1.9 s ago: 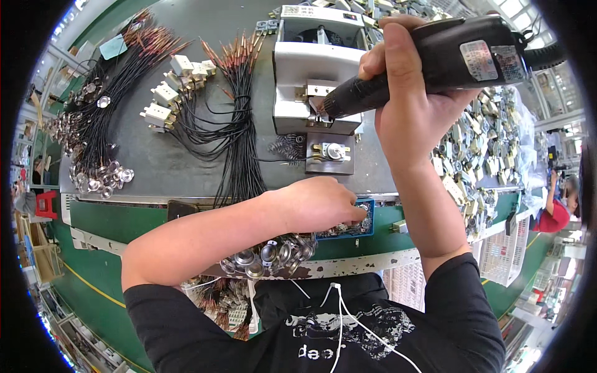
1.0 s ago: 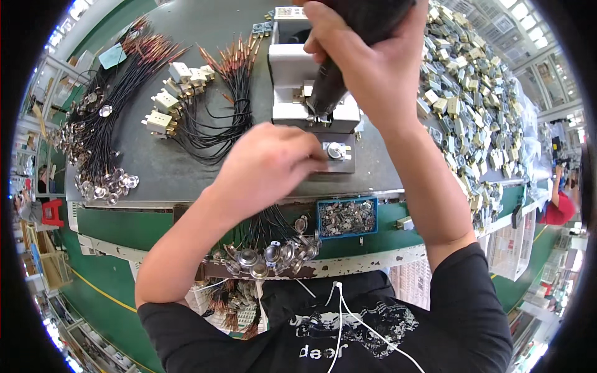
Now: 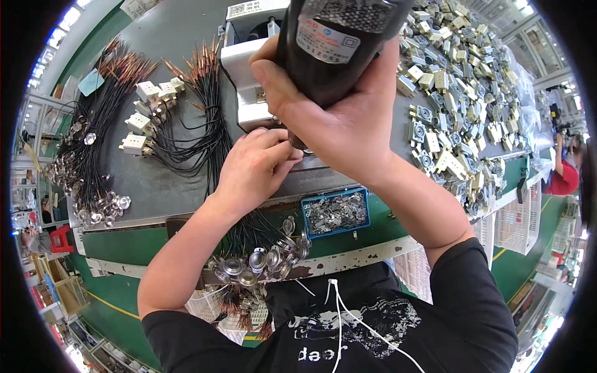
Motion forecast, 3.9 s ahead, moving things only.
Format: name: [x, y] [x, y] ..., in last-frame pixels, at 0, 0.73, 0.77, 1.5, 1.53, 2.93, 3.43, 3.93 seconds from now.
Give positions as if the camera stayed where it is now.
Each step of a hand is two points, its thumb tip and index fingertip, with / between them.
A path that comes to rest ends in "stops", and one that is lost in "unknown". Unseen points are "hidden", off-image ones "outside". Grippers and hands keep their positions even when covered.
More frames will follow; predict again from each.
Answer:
black electric screwdriver: [326, 56] [315, 64] [312, 64] [418, 27] [418, 26] [412, 21] stops
white and metal thermostat body: [310, 147] [310, 147] [310, 147] [320, 154] [314, 157] [140, 154] stops
white and metal thermostat body: hidden hidden hidden hidden hidden [341, 148] [306, 145] hidden
left hand: [289, 162]/[290, 156] [297, 159]/[286, 142] [297, 158]/[286, 141] [304, 166]/[313, 145] [303, 169]/[311, 148] [251, 158]/[249, 144] [250, 155]/[251, 143] [271, 166]/[272, 144]
right hand: [261, 86]/outside [244, 112]/[286, 7] [240, 112]/[283, 7] [369, 5]/outside [375, 2]/outside [343, 166]/[355, 149] [320, 157]/[313, 147] [288, 167]/[281, 144]

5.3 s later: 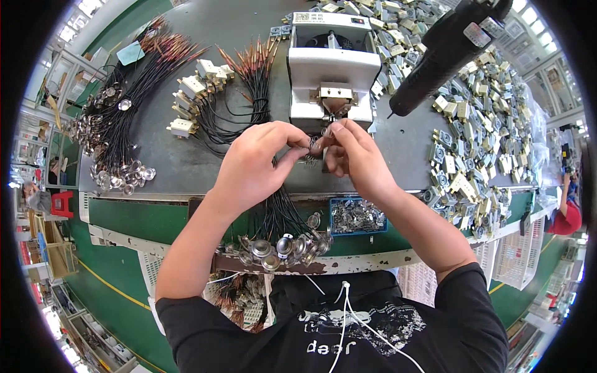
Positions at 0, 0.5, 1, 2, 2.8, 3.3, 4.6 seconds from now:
metal disc with black capillary tube: hidden hidden hidden [306, 211] [349, 202] [378, 186] [367, 171]
left hand: [301, 151]/[299, 139] [298, 149]/[294, 135] [297, 151]/[293, 135] [275, 190]/[279, 181] [273, 186]/[271, 175] [342, 154]/[339, 146] [321, 168]/[313, 159]
right hand: [329, 128]/[321, 132] [325, 131]/[315, 130] [318, 134]/[322, 153] [304, 216]/[300, 200] [345, 200]/[333, 188] [365, 192]/[362, 177] [371, 165]/[350, 158]

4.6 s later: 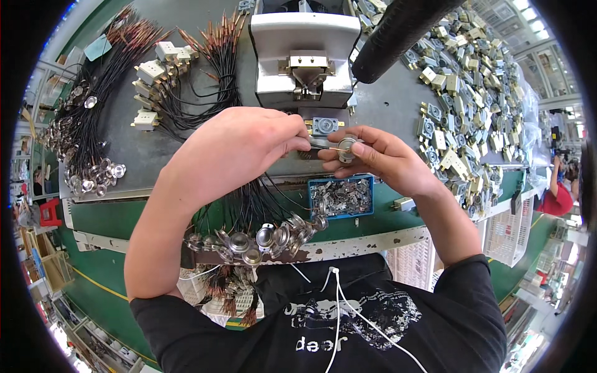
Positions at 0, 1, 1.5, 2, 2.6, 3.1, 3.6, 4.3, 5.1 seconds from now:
black electric screwdriver: [399, 26] [399, 26] [399, 26] [399, 26] [454, 48] [412, 17] [399, 13] [397, 12] [376, 2]
metal disc with black capillary tube: [348, 149] [339, 144] [332, 166] [332, 119] [324, 125] stops
left hand: [294, 148]/[285, 139] [303, 160]/[299, 148] [311, 179]/[320, 157] [318, 135]/[328, 107] [318, 136]/[318, 117] stops
right hand: [352, 142]/[328, 135] [341, 158]/[330, 130] [346, 161]/[339, 136] [386, 120]/[387, 88] outside [429, 12]/outside outside outside outside

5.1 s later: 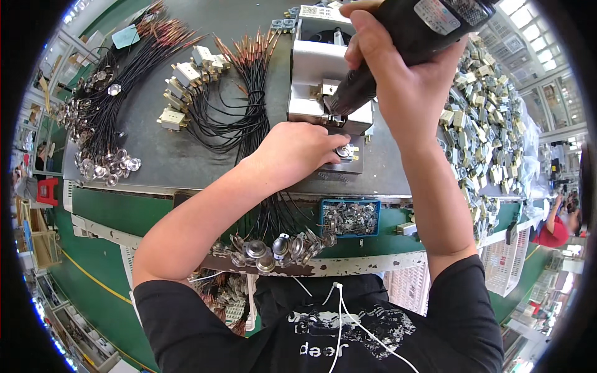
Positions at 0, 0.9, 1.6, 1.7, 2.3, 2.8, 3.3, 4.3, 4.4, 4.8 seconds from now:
black electric screwdriver: [403, 42] [445, 102] [436, 101] [433, 94] [428, 98] [452, 111] [453, 85] [377, 32] [384, 38] [443, 76]
left hand: [336, 161]/[339, 143] [338, 161]/[340, 141] [336, 160]/[337, 143] [335, 160]/[336, 142] [333, 161]/[337, 143] [339, 212]/[342, 209] [349, 216]/[356, 212] [327, 166]/[325, 159] [322, 156]/[317, 148] [328, 162]/[325, 156]
right hand: [351, 28]/[380, 3] [412, 82]/[472, 45] [403, 80]/[439, 44] [398, 78]/[407, 60] [377, 90]/[379, 85] [419, 87]/[424, 78] [437, 39]/[444, 31] [322, 13]/outside [358, 5]/outside [370, 65]/[418, 30]

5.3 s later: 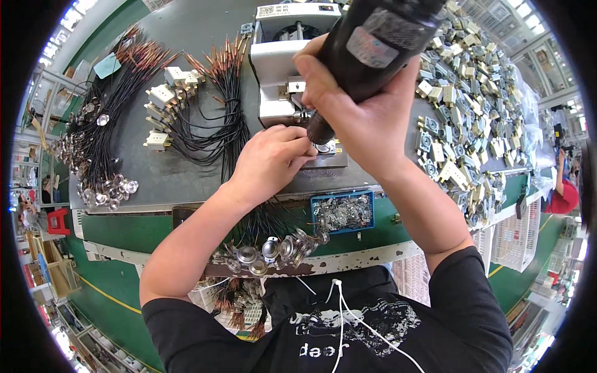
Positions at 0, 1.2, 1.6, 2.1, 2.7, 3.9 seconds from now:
black electric screwdriver: [364, 56] [345, 65] [421, 55] [398, 49] stops
white and metal thermostat body: [326, 147] [326, 147] [330, 148] [275, 111] [162, 94] [162, 94]
white and metal thermostat body: hidden hidden hidden [348, 123] [353, 124] [324, 153]
metal disc with black capillary tube: [324, 146] [324, 146] [328, 147] [279, 110] hidden hidden
left hand: [306, 159]/[307, 153] [313, 155]/[303, 140] [320, 161]/[326, 141] [248, 133]/[256, 109] [291, 181]/[303, 175] [260, 148]/[260, 134]
right hand: [307, 64]/[321, 49] [276, 90]/[280, 78] [361, 39]/[366, 15] [375, 116]/[371, 101] [354, 131]/[353, 108] [332, 162]/[321, 146]

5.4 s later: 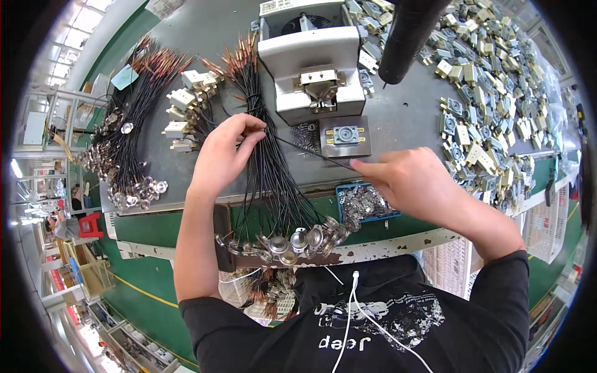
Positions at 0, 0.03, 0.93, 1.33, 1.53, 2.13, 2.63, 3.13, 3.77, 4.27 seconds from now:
black electric screwdriver: [410, 30] [410, 30] [410, 30] [410, 30] [410, 30] [410, 30] [410, 30] [410, 30] [410, 30] [439, 39]
metal disc with black capillary tube: [375, 175] [376, 169] [393, 168] [392, 147] [381, 119] [363, 146] [354, 155] [357, 164] [344, 134] [343, 135]
left hand: [263, 136]/[259, 129] [264, 136]/[260, 127] [339, 139]/[338, 131] [332, 165]/[338, 152] [332, 159]/[334, 148] [321, 163]/[326, 150] [338, 170]/[325, 161] [335, 178]/[343, 150] [333, 144]/[344, 122] [338, 144]/[342, 125]
right hand: [373, 178]/[356, 162] [376, 174]/[360, 158] [383, 186]/[375, 170] [385, 163]/[378, 142] [379, 137]/[372, 114] [363, 159]/[350, 133] [357, 170]/[344, 148] [388, 151]/[376, 131] outside outside

